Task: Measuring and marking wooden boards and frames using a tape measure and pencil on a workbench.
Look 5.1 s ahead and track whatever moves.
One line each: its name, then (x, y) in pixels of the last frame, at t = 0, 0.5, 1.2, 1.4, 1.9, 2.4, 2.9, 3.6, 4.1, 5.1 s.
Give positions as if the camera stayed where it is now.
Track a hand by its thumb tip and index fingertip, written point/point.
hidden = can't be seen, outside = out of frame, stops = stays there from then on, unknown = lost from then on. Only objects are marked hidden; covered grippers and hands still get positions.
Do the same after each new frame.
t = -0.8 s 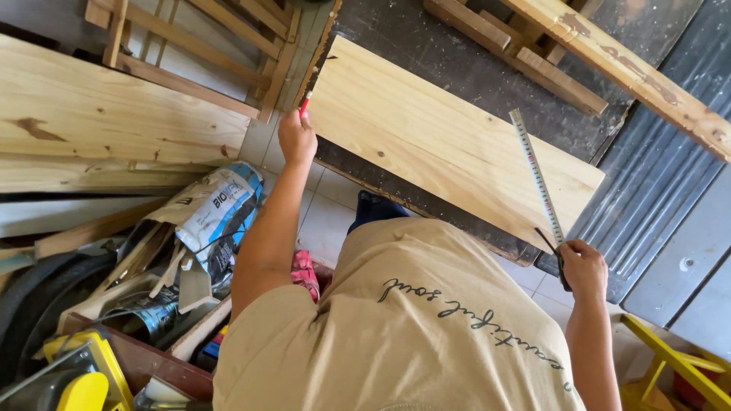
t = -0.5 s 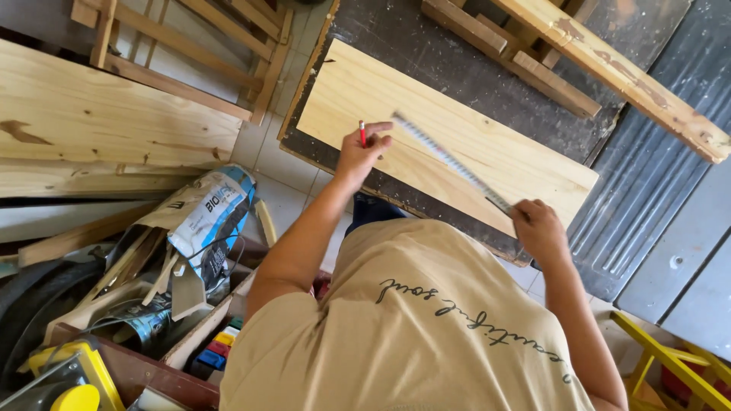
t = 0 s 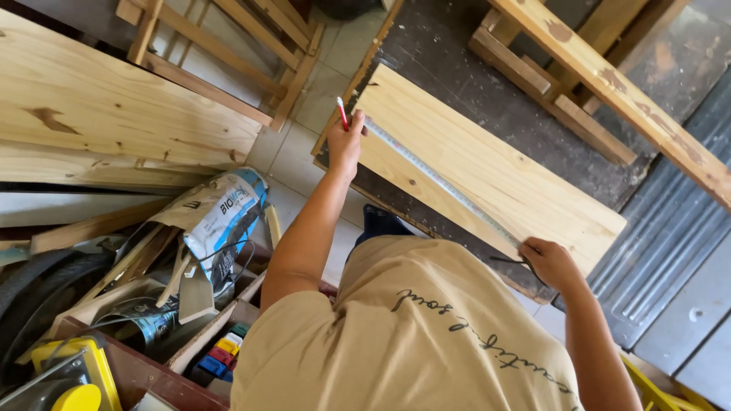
yellow and black tape measure: (533, 256) (509, 243) (498, 246) (517, 259) (528, 256) (508, 205) (498, 189) (491, 175) (378, 97) (373, 93)
red pencil: (343, 114) (354, 138) (479, 215) (506, 224) (544, 228) (540, 194) (537, 179) (529, 164) (406, 73) (397, 58)
left hand: (363, 113)/(367, 128) (373, 141)/(379, 147) (493, 238)/(493, 224) (520, 251)/(516, 233) (540, 245)/(536, 239) (537, 205)/(526, 205) (537, 190)/(522, 187) (526, 171)/(514, 166) (412, 97)/(400, 91) (404, 84)/(383, 68)
right hand: (520, 247)/(516, 251) (500, 239)/(499, 240) (496, 236)/(493, 239) (523, 236)/(521, 241) (593, 243)/(591, 241) (622, 235)/(623, 237) (612, 230)/(614, 232) (628, 232)/(624, 237) (627, 234)/(625, 238) (379, 132)/(410, 91)

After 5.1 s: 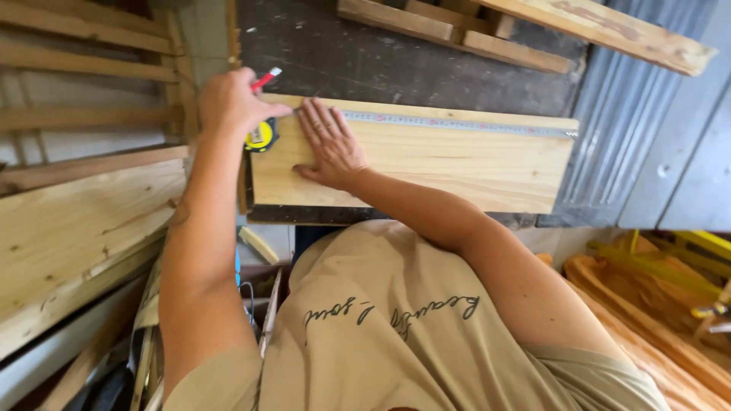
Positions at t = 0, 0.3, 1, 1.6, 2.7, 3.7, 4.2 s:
yellow and black tape measure: (260, 134) (246, 132) (261, 133) (257, 136) (257, 137) (275, 198) (272, 229)
red pencil: (264, 80) (293, 85) (347, 109) (357, 111) (354, 109) (276, 169) (271, 196)
left hand: (288, 104)/(255, 100) (312, 68)/(321, 95) (366, 115)/(368, 109) (374, 118)/(376, 115) (370, 112)/(372, 111) (297, 177)/(286, 175) (291, 200)/(280, 204)
right hand: (292, 168)/(299, 110) (290, 170)/(296, 120) (294, 155)/(303, 145) (299, 158)/(301, 138) (300, 163)/(300, 132) (358, 181)/(365, 179) (359, 201)/(357, 197)

